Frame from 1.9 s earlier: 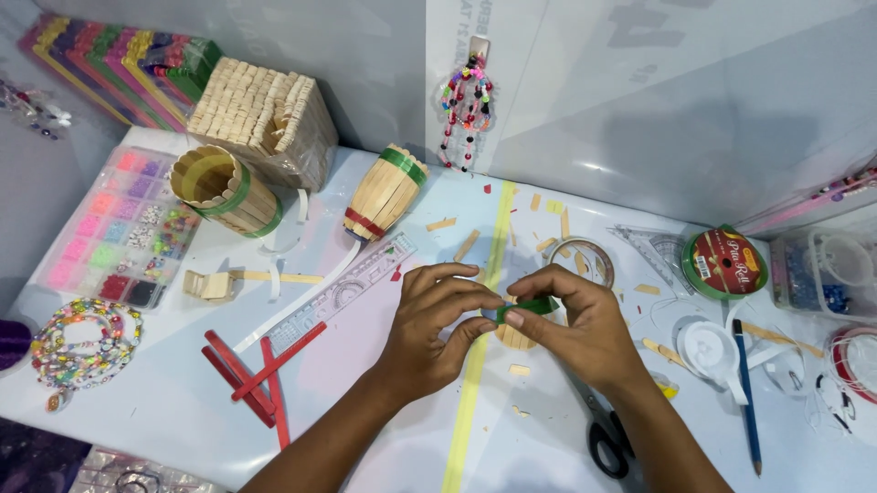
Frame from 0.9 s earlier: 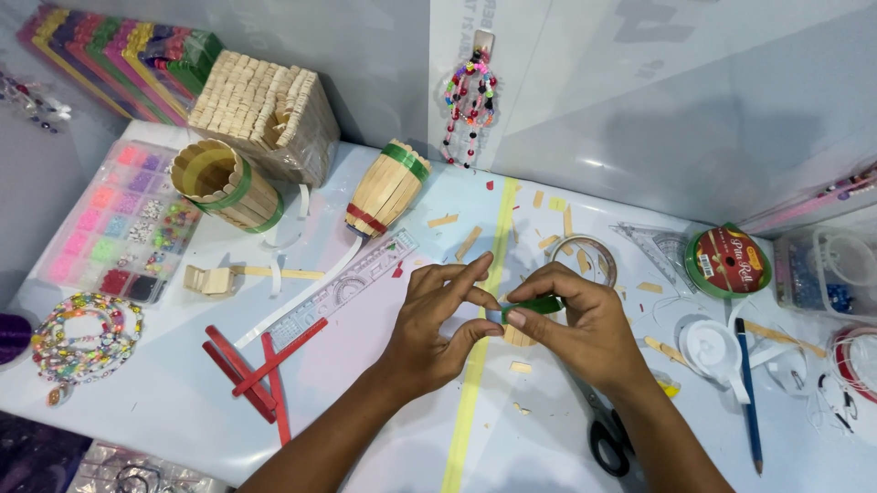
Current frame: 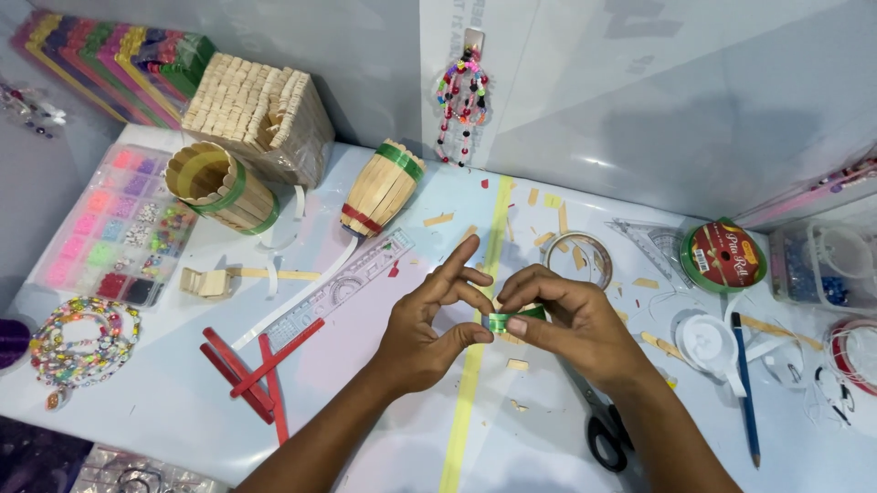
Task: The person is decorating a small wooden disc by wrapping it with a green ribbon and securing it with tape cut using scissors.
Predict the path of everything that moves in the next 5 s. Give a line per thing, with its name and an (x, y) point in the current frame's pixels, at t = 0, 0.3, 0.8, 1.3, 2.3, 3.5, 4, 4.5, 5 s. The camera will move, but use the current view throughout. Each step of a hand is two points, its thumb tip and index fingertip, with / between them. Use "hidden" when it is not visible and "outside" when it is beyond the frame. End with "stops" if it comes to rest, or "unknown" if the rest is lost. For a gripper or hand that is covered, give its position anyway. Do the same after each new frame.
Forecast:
blue bottle cap with green ribbon: (502, 322) (499, 321) (501, 322) (501, 323) (489, 319) (482, 325) (482, 327) (488, 324) (489, 319)
left hand: (496, 332)/(471, 240) (496, 332)/(471, 237) (499, 344)/(480, 240) (496, 334)/(480, 242) (467, 325)/(465, 235) (466, 333)/(468, 239) (466, 335)/(470, 242) (476, 333)/(476, 241) (475, 324)/(478, 241)
right hand: (506, 324)/(498, 315) (508, 325)/(503, 320) (510, 326)/(510, 320) (517, 319)/(514, 313) (522, 309)/(523, 323) (511, 311)/(515, 320) (508, 311)/(509, 321) (511, 307)/(516, 315) (511, 304)/(518, 308)

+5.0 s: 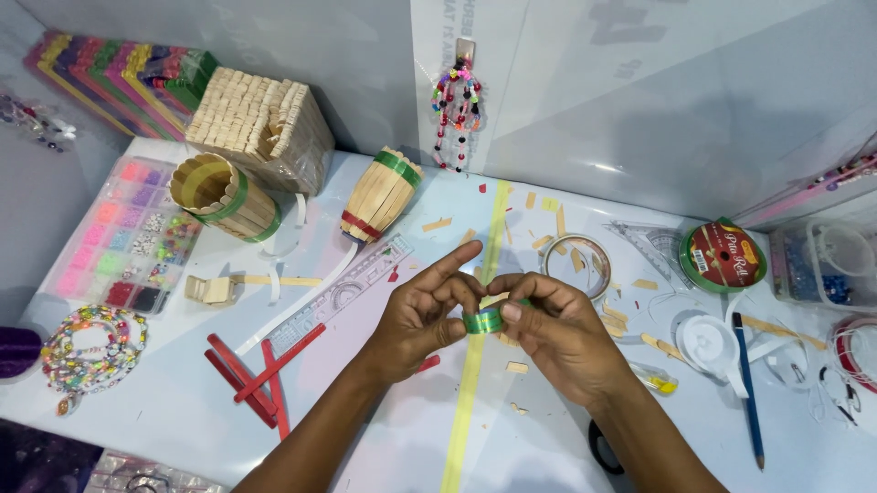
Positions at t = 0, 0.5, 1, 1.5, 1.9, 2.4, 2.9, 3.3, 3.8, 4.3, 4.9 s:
blue bottle cap with green ribbon: (484, 320) (488, 301) (486, 307) (486, 312) (486, 315) (483, 317) (481, 317) (480, 317) (479, 320) (475, 322) (484, 309)
left hand: (469, 326)/(473, 244) (487, 317)/(486, 266) (486, 314)/(475, 252) (494, 321)/(472, 250) (496, 329)/(468, 249) (497, 330)/(466, 249) (494, 331)/(462, 245) (492, 329)/(462, 241) (491, 332)/(464, 248) (483, 331)/(457, 246) (472, 320)/(465, 234)
right hand: (506, 306)/(513, 309) (500, 298)/(511, 301) (502, 302)/(506, 304) (506, 302)/(511, 309) (504, 301)/(506, 313) (504, 303)/(503, 315) (500, 306)/(500, 316) (501, 312)/(506, 319) (503, 313)/(507, 324) (496, 321)/(500, 328) (475, 328)/(485, 304)

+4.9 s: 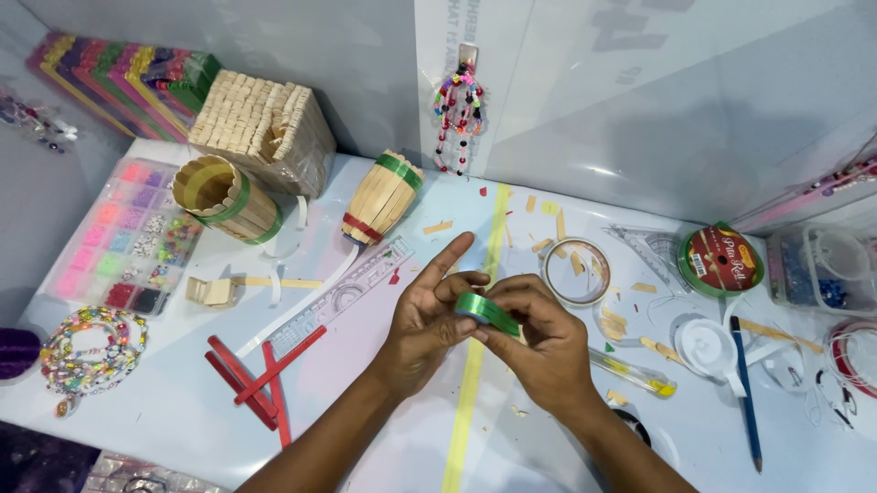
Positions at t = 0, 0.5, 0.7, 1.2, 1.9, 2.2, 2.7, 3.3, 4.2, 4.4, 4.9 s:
blue bottle cap with green ribbon: (485, 311) (509, 310) (516, 302) (511, 303) (504, 306) (507, 309) (509, 310) (512, 311) (515, 334) (512, 336) (502, 338)
left hand: (474, 322)/(466, 237) (488, 320)/(494, 280) (492, 319)/(500, 286) (494, 315)/(495, 289) (484, 305)/(485, 297) (489, 305)/(493, 300) (499, 312)/(502, 306) (480, 299)/(491, 287) (497, 333)/(511, 288) (493, 344)/(511, 283) (487, 348)/(503, 267)
right hand: (477, 331)/(486, 307) (497, 318)/(506, 312) (503, 313)/(511, 306) (498, 306)/(511, 301) (492, 312)/(502, 307) (500, 317)/(502, 309) (502, 321)/(506, 314) (503, 320)/(507, 312) (494, 353)/(500, 343) (495, 364)/(499, 330) (498, 357)/(490, 286)

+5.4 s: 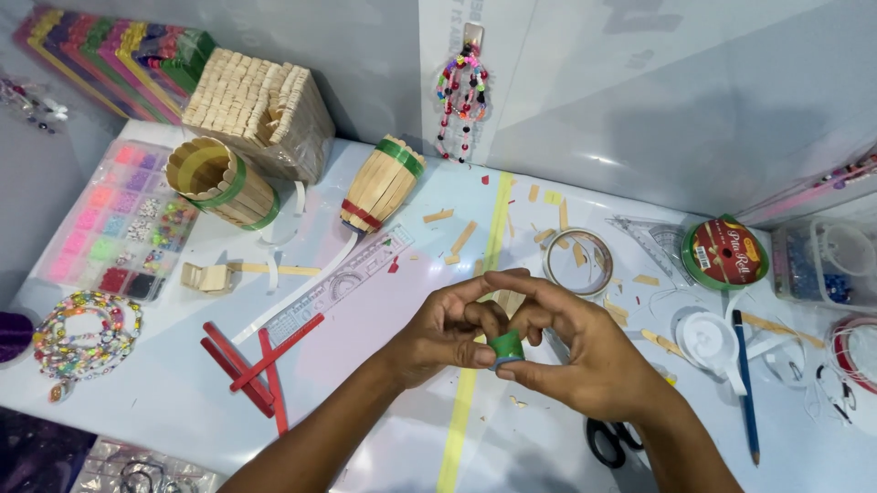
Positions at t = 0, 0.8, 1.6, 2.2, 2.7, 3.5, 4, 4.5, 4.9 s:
blue bottle cap with green ribbon: (506, 348) (510, 352) (514, 347) (503, 350) (507, 359) (501, 356) (491, 337) (496, 327) (495, 338)
left hand: (494, 358)/(523, 278) (499, 349)/(525, 278) (503, 347)/(521, 296) (491, 349)/(510, 262) (500, 364)/(524, 271) (502, 366)/(521, 268) (498, 352)/(506, 249) (476, 324)/(496, 244) (497, 352)/(503, 255)
right hand: (501, 372)/(492, 277) (507, 370)/(492, 275) (507, 363)/(491, 274) (500, 367)/(497, 264) (505, 373)/(490, 281) (502, 368)/(475, 292) (493, 349)/(486, 285) (503, 334)/(511, 261) (499, 345)/(504, 281)

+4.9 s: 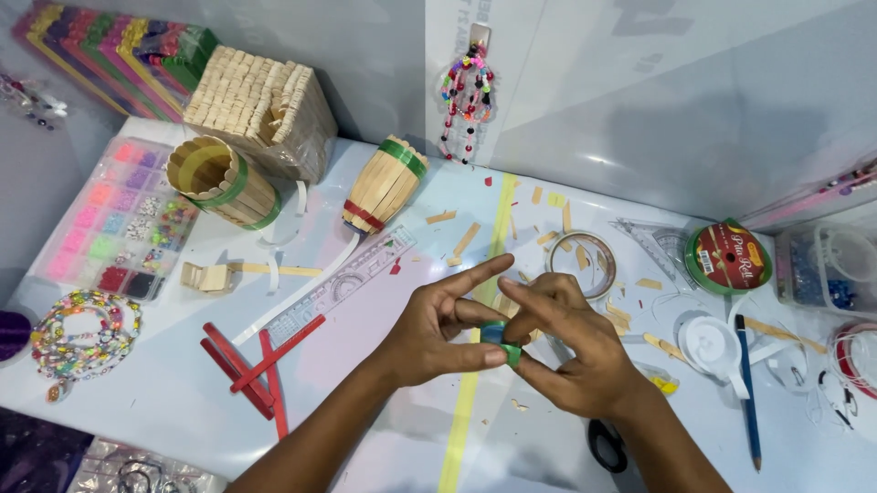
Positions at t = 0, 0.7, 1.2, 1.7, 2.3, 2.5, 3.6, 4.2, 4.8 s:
blue bottle cap with green ribbon: (499, 342) (488, 335) (483, 321) (489, 321) (497, 322) (495, 333) (500, 310) (493, 313) (491, 318)
left hand: (501, 357)/(508, 258) (499, 355)/(491, 242) (505, 340)/(472, 246) (511, 364)/(472, 243) (511, 359)/(482, 237) (505, 368)/(491, 244) (512, 353)/(499, 254) (485, 319)/(500, 260) (481, 327)/(507, 261)
right hand: (503, 349)/(510, 286) (498, 340)/(489, 307) (518, 339)/(502, 323) (510, 344)/(492, 322) (512, 336)/(505, 333) (509, 351)/(500, 347) (507, 332)/(510, 331) (498, 335)/(500, 325) (504, 335)/(498, 331)

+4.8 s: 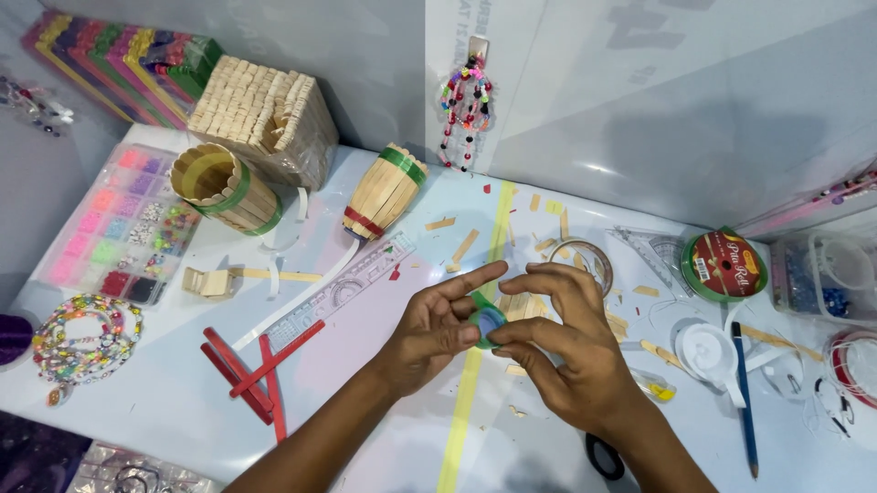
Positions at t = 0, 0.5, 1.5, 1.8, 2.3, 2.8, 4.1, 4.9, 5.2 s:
blue bottle cap with green ribbon: (488, 323) (489, 325) (488, 298) (488, 298) (502, 318) (512, 328) (498, 317) (468, 277) (470, 279)
black-handled scissors: (602, 451) (602, 451) (602, 451) (602, 451) (602, 451) (602, 451) (593, 407) (614, 387) (662, 344)
left hand: (478, 332)/(504, 267) (477, 334)/(506, 266) (496, 323)/(486, 283) (499, 329)/(477, 269) (514, 339)/(506, 291) (520, 355)/(519, 305) (507, 339)/(503, 305) (475, 302)/(468, 266) (473, 304)/(472, 271)
right hand: (500, 340)/(495, 336) (502, 339)/(496, 338) (500, 334)/(490, 317) (503, 326)/(492, 320) (518, 316)/(516, 302) (527, 304)/(524, 304) (610, 446)/(610, 408) (636, 430)/(617, 395) (656, 391)/(631, 345)

